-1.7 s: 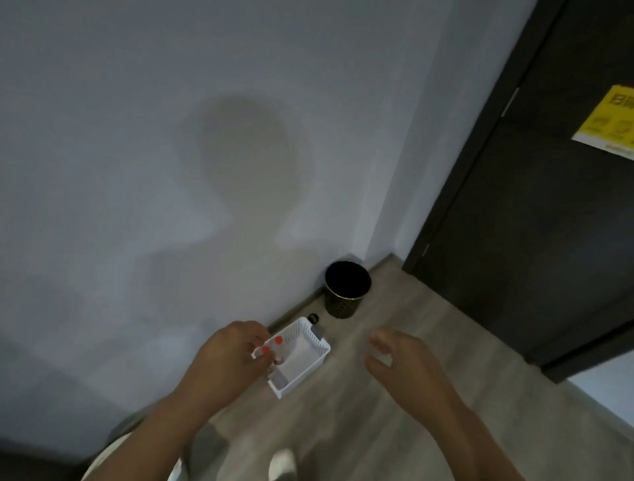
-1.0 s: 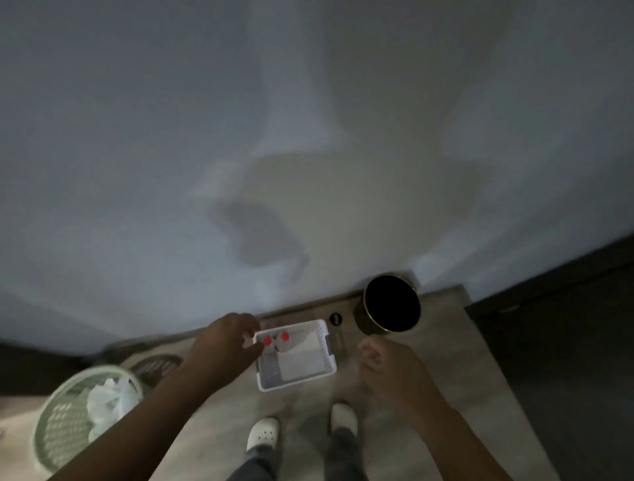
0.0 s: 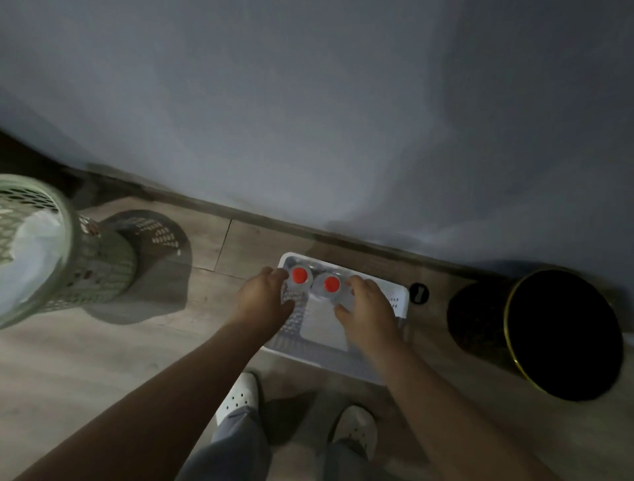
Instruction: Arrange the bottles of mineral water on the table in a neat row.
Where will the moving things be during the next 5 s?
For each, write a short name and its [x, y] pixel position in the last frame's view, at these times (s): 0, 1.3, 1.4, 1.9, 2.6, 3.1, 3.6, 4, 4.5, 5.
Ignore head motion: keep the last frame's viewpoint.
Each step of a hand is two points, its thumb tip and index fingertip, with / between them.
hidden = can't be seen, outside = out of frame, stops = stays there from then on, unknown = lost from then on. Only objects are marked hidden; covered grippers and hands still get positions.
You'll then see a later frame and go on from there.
red-capped water bottle with red label: [299, 280] [291, 391] hidden hidden hidden hidden hidden hidden hidden hidden
red-capped water bottle with red label: [330, 287] [442, 349] [617, 408] hidden hidden hidden hidden hidden hidden hidden
left hand: [295, 298]/[288, 274] [323, 417]/[291, 346] unknown
right hand: [335, 303]/[342, 280] [543, 437]/[588, 371] unknown

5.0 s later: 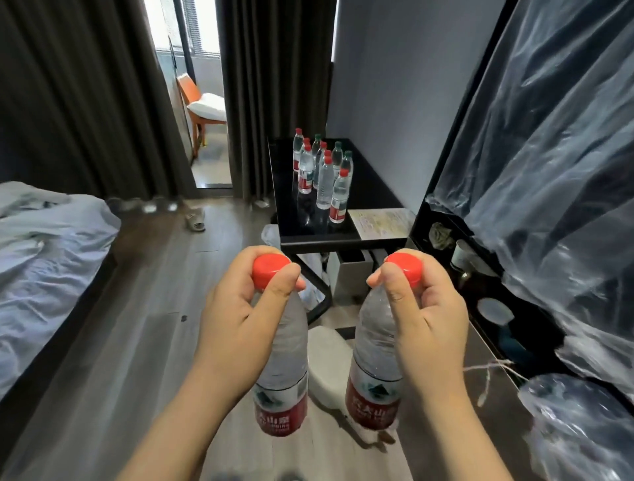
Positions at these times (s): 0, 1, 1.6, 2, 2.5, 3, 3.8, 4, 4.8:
red-capped water bottle with red label: [281, 350] [243, 172] [256, 147] [272, 151] [284, 157] [291, 165] [289, 161] stops
red-capped water bottle with red label: [379, 349] [290, 180] [295, 166] [300, 172] [299, 176] [305, 184] stops
left hand: [293, 265]/[299, 277] [246, 124]/[244, 125] [260, 112]/[260, 112] [274, 121]/[275, 117] [287, 131]/[288, 128] [292, 141]/[294, 138] [290, 135]/[293, 132] [285, 127]/[288, 124] [312, 124]/[316, 121]
right hand: [392, 266]/[377, 273] [276, 134]/[283, 136] [286, 132]/[291, 130] [291, 137]/[294, 134] [294, 139]/[298, 139] [299, 149]/[304, 148] [299, 143]/[306, 143] [297, 131]/[301, 130] [329, 132]/[334, 131]

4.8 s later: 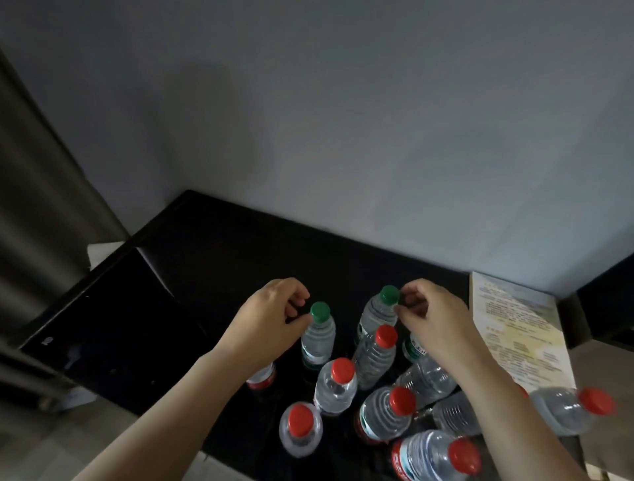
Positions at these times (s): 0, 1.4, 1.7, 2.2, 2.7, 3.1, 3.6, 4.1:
green-capped water bottle with green label: [318, 337] [240, 250] [212, 220] [202, 185] [196, 174] [196, 174] [199, 176] [200, 177]
green-capped water bottle with green label: [376, 315] [307, 270] [267, 245] [246, 208] [237, 205] [232, 194] [222, 178] [221, 183]
left hand: [310, 316]/[309, 298] [242, 231]/[243, 225] [217, 196]/[212, 195] [205, 162]/[200, 162] [198, 152]/[191, 151] stops
right hand: [393, 306]/[397, 292] [305, 250]/[314, 245] [260, 219]/[269, 215] [236, 184]/[244, 179] [226, 178]/[233, 173] [223, 165]/[228, 162] [214, 156]/[212, 147] [213, 159]/[209, 151]

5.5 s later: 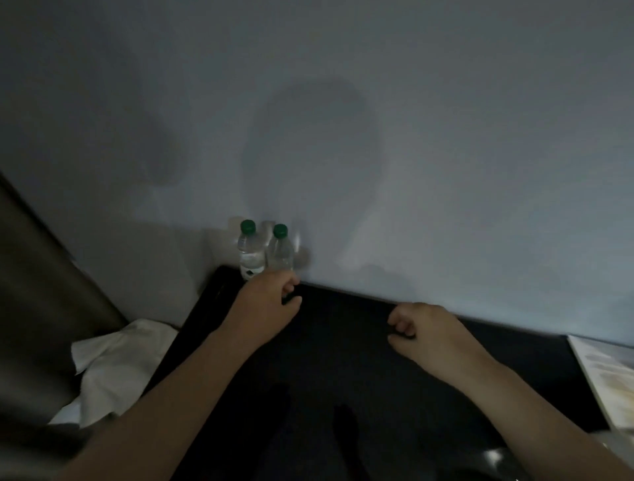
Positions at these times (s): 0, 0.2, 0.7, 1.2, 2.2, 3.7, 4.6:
green-capped water bottle with green label: outside outside outside outside outside [338, 281] [300, 259]
red-capped clear bottle without label: outside outside outside outside outside [296, 339] [270, 314]
left hand: [298, 297]/[297, 284] [350, 340]/[351, 324] [557, 466]/[561, 448] outside outside [309, 321]/[307, 305] [276, 295]/[275, 282]
right hand: [386, 337]/[384, 320] [444, 385]/[441, 366] outside outside outside [343, 261]/[347, 254] [305, 241]/[311, 238]

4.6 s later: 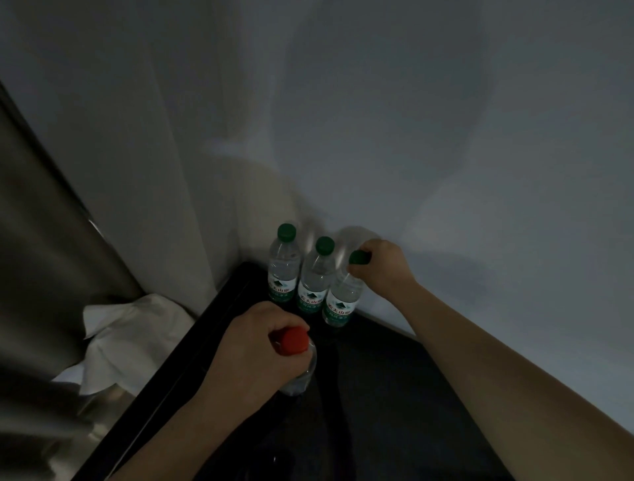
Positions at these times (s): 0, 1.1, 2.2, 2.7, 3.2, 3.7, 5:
red-capped clear bottle without label: [296, 362] [381, 335] [391, 306] [389, 306] [393, 317] stops
left hand: [310, 350]/[312, 332] [409, 321]/[409, 305] [408, 293]/[411, 283] [407, 290]/[409, 276] [444, 323]/[444, 306] outside outside
right hand: [354, 266]/[361, 263] [468, 371]/[473, 357] [501, 393]/[505, 375] [501, 396]/[505, 378] [556, 444]/[555, 413] outside outside

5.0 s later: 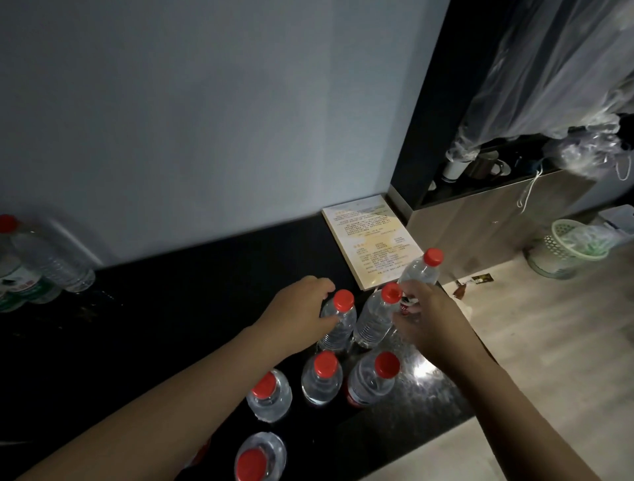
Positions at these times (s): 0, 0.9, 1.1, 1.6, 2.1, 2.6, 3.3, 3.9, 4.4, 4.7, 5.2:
red-capped clear bottle without label: [338, 321] [293, 315] [241, 313] [82, 323] [46, 269] [43, 234] [50, 240] [52, 240] [50, 240] [54, 240] [21, 227]
red-capped clear bottle without label: [376, 315] [369, 315] [330, 309] [188, 296] [138, 260] [130, 248] [131, 250] [104, 236] stops
left hand: [343, 313]/[339, 282] [298, 302]/[295, 290] [243, 300]/[241, 283] [94, 298]/[87, 286] [52, 251]/[44, 246] [50, 220]/[44, 210] [56, 223]/[48, 216] [51, 220]/[48, 220] [53, 221]/[48, 219] [54, 220]/[51, 217] [46, 246]/[47, 239]
right hand: [388, 314]/[393, 291] [371, 298]/[371, 288] [333, 291]/[332, 281] [188, 273]/[184, 263] [132, 238]/[128, 229] [123, 230]/[116, 221] [121, 230]/[114, 219] [90, 214]/[92, 210] [87, 216]/[88, 210] [90, 225]/[100, 211] [131, 265]/[134, 255]

